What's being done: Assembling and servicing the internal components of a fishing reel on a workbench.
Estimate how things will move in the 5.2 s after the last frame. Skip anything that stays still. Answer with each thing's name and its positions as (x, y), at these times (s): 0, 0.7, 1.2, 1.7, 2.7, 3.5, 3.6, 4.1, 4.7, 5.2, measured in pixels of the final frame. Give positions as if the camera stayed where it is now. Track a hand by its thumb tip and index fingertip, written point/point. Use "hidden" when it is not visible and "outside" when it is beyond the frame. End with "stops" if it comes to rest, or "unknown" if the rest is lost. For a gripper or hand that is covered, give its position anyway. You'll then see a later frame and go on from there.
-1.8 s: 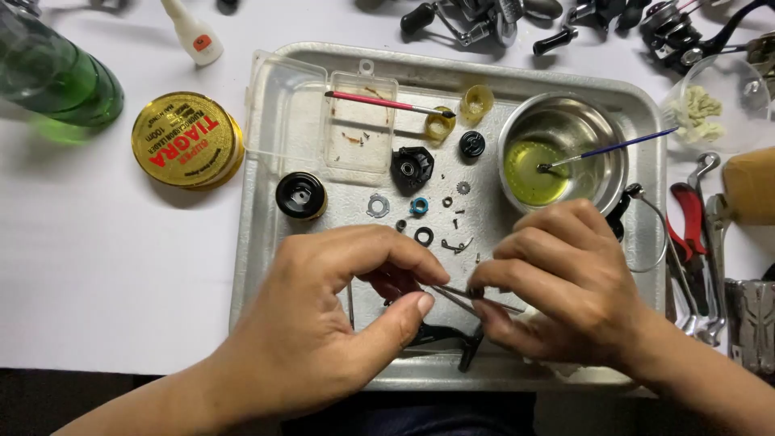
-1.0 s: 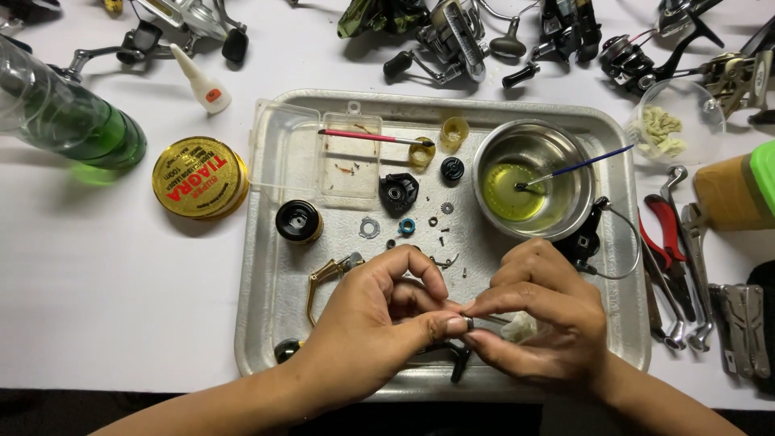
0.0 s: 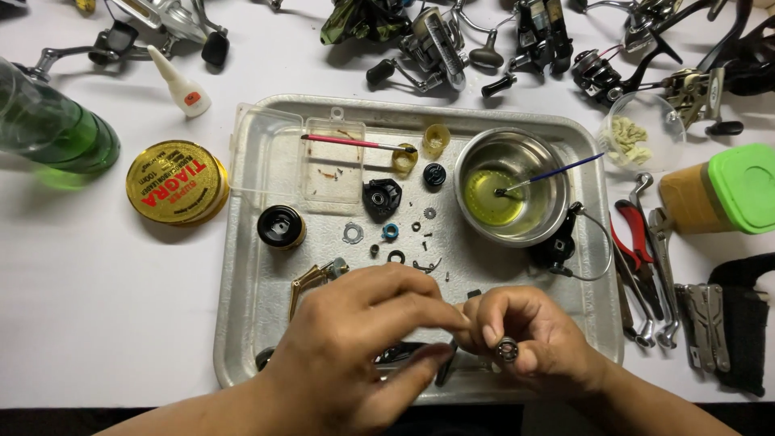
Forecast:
small steel ball bearing: (507, 350) (443, 300) (465, 306) (488, 311) (491, 296) (507, 295) (510, 297) (549, 292) (531, 295) (481, 310)
silver drive gear with brass shaft: (337, 266) (337, 266) (337, 266) (337, 266) (337, 266) (337, 266) (337, 266) (337, 266) (337, 266) (354, 281)
red-handled paintbrush: (357, 143) (357, 143) (357, 143) (357, 143) hidden hidden hidden (405, 150) (349, 152) (349, 152)
left hand: (446, 345)/(461, 327) (405, 307)/(404, 276) (321, 253)/(322, 229) (305, 247)/(303, 227) (367, 204)/(381, 187) (371, 206)/(386, 180) (372, 200)/(384, 179) (357, 182)/(380, 165) (338, 271)/(324, 248) (342, 284)/(320, 281)
right hand: (519, 358)/(497, 344) (441, 308)/(445, 294) (427, 292)/(438, 279) (482, 325)/(496, 311) (488, 312)/(500, 298) (504, 310)/(514, 298) (505, 311)/(513, 299) (543, 308)/(559, 286) (529, 314)/(540, 290) (484, 326)/(485, 308)

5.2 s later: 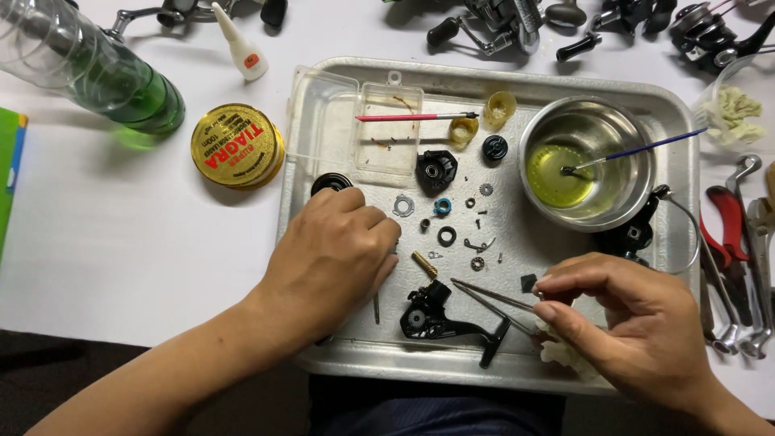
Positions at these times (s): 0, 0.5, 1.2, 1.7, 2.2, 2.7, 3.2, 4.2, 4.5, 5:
small steel ball bearing: (540, 294) (471, 291) (471, 288) (471, 286) (488, 291) (487, 290) (542, 273) (516, 297) (487, 302) (476, 297)
silver drive gear with brass shaft: (408, 255) (442, 275) (453, 283) (461, 289) (478, 296) (477, 297) (439, 269) (455, 281) (472, 293) (466, 290)
left hand: (392, 256)/(371, 251) (446, 288)/(446, 259) (453, 300)/(460, 282) (458, 306)/(459, 282) (485, 316)/(480, 287) (486, 317)/(477, 288) (443, 289)/(448, 240) (447, 297)/(471, 253) (465, 304)/(493, 264) (456, 299)/(478, 272)
right hand: (543, 311)/(545, 292) (460, 302)/(466, 281) (460, 301)/(469, 288) (473, 305)/(477, 281) (492, 308)/(494, 282) (492, 306)/(490, 283) (548, 283)/(549, 264) (518, 313)/(516, 289) (483, 312)/(491, 298) (475, 304)/(480, 294)

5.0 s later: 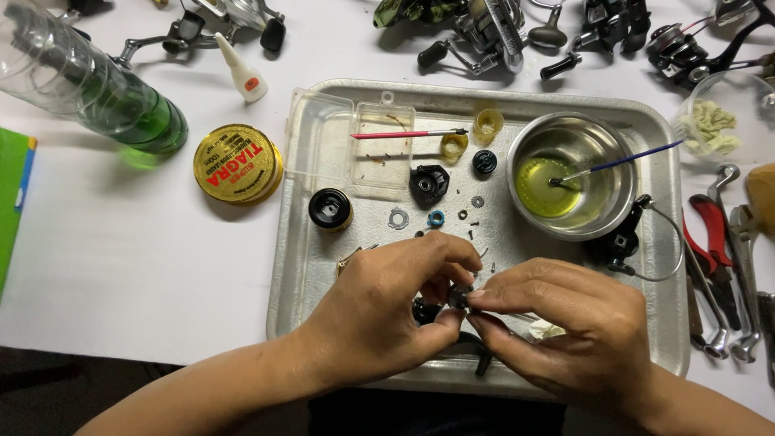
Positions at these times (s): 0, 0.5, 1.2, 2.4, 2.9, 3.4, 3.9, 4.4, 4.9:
small steel ball bearing: (469, 304) (475, 304) (471, 308) (491, 304) (507, 313) (494, 303) stops
silver drive gear with brass shaft: (459, 298) (457, 296) (456, 300) (475, 304) (471, 298) (480, 304) stops
left hand: (450, 307)/(470, 280) (450, 307)/(464, 267) (448, 309)/(463, 282) (479, 318)/(474, 287) (471, 308)/(472, 282) (479, 318)/(476, 282) (480, 317)/(477, 284) (482, 319)/(478, 283) (485, 322)/(480, 286)
right hand: (468, 311)/(472, 302) (473, 312)/(477, 300) (469, 313)/(469, 302) (498, 320)/(502, 299) (505, 323)/(517, 310) (495, 322)/(500, 301) stops

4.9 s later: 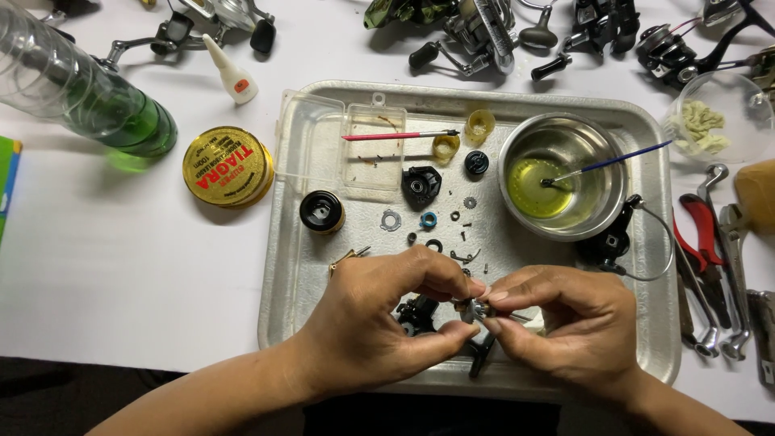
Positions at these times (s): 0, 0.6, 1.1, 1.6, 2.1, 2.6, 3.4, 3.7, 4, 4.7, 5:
small steel ball bearing: (488, 310) (523, 280) (503, 299) (489, 298) (499, 294) (491, 297) (491, 303) (492, 304) (497, 300) (485, 287) (481, 287)
silver drive gear with brass shaft: (473, 310) (432, 264) (455, 276) (474, 295) (465, 284) (468, 289) (483, 300) (482, 301) (483, 300) (411, 268) (402, 267)
left hand: (476, 325)/(469, 289) (439, 276)/(445, 254) (449, 291)/(446, 271) (470, 311)/(457, 292) (452, 286)/(446, 277) (462, 295)/(452, 286) (478, 304)/(472, 307) (480, 306)/(470, 308) (477, 305)/(466, 307) (401, 275)/(396, 272) (396, 273)/(389, 267)
right hand: (487, 326)/(495, 305) (524, 294)/(526, 274) (507, 313)/(510, 294) (489, 319)/(497, 293) (499, 311)/(506, 287) (489, 316)/(496, 292) (487, 321)/(499, 296) (490, 324)/(502, 298) (494, 323)/(509, 297) (483, 294)/(485, 283) (478, 294)/(477, 282)

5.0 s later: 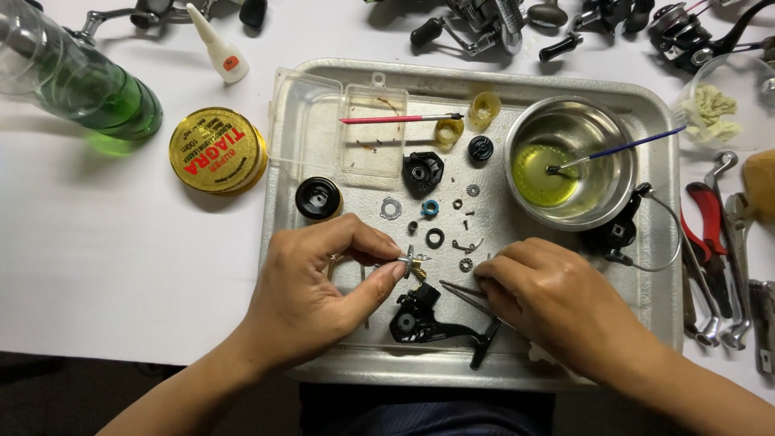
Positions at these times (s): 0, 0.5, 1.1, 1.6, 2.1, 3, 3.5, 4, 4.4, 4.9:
silver drive gear with brass shaft: (409, 260) (380, 243) (368, 233) (370, 240) (374, 229) (445, 228) (523, 213) (545, 222) (536, 226) (510, 240)
black reel side cover: (423, 172) (423, 172) (423, 172) (421, 173) (425, 180) (429, 176) (432, 173) (433, 172) (446, 154) (499, 227)
red-handled paintbrush: (401, 119) (401, 119) (401, 119) (401, 119) (401, 119) (401, 119) (401, 119) (401, 119) (451, 108) (405, 114)
left hand: (402, 266)/(395, 260) (372, 251)/(370, 243) (362, 239)/(360, 228) (362, 243)/(360, 235) (365, 238)/(365, 232) (460, 233)/(440, 215) (465, 210)/(458, 157) (428, 195)/(427, 151) (430, 178)/(441, 130) (477, 253)/(505, 204)
right hand: (484, 286)/(483, 274) (497, 253)/(505, 247) (462, 188)/(459, 164) (445, 184)/(433, 148) (441, 185)/(436, 150) (456, 241)/(457, 221) (515, 232)/(539, 205) (555, 233)/(566, 214) (543, 242)/(559, 220) (519, 255)/(531, 241)

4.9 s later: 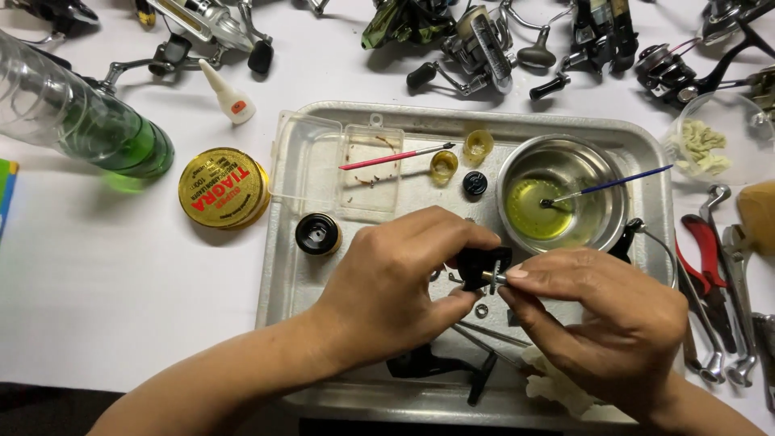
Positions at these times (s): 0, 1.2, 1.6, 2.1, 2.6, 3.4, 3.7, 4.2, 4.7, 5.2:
small steel ball bearing: (481, 311) (481, 311) (481, 311) (481, 311) (481, 311) (481, 311) (481, 311) (483, 306) (486, 300) (490, 293)
silver drive gear with brass shaft: (496, 277) (493, 282) (506, 269) (521, 259) (525, 253) (493, 286) (472, 283) (417, 211) (452, 262) (474, 297)
black reel side cover: (483, 266) (476, 292) (453, 250) (433, 204) (432, 205) stops
left hand: (464, 289)/(489, 244) (478, 287)/(505, 251) (455, 259)/(478, 221) (431, 231)/(438, 173) (422, 228)/(438, 173) (493, 310)/(497, 275) (475, 301)/(474, 275) (416, 225)/(414, 198) (450, 285)/(453, 251) (479, 321)/(480, 290)
right hand: (506, 291)/(516, 279) (495, 296)/(506, 292) (511, 280)/(528, 276) (527, 263)/(544, 257) (529, 256)/(548, 255) (504, 302)/(516, 291) (492, 299)/(513, 287) (475, 312)/(489, 302) (483, 319)/(495, 318) (491, 303)/(491, 279)

